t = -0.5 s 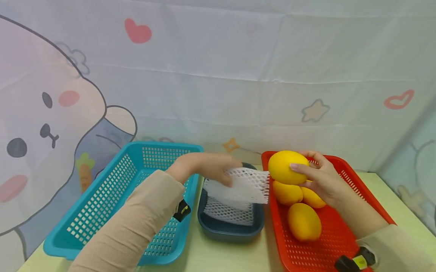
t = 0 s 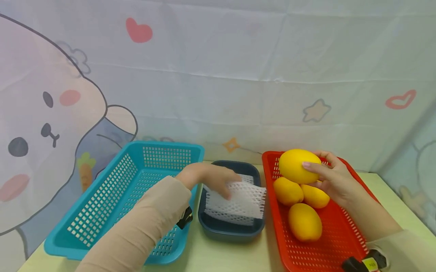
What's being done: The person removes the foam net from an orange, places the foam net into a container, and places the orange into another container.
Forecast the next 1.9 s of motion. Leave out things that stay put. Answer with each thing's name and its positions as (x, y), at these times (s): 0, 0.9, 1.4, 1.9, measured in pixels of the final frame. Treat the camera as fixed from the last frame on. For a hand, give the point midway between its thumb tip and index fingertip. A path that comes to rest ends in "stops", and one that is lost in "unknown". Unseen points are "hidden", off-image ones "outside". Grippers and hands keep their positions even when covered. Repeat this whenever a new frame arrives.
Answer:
white foam net: (236, 199) (233, 209) stops
yellow-orange citrus fruit: (300, 166) (322, 172) (331, 179) (334, 191)
left hand: (234, 184) (232, 194) stops
right hand: (301, 157) (322, 162) (327, 169) (325, 180)

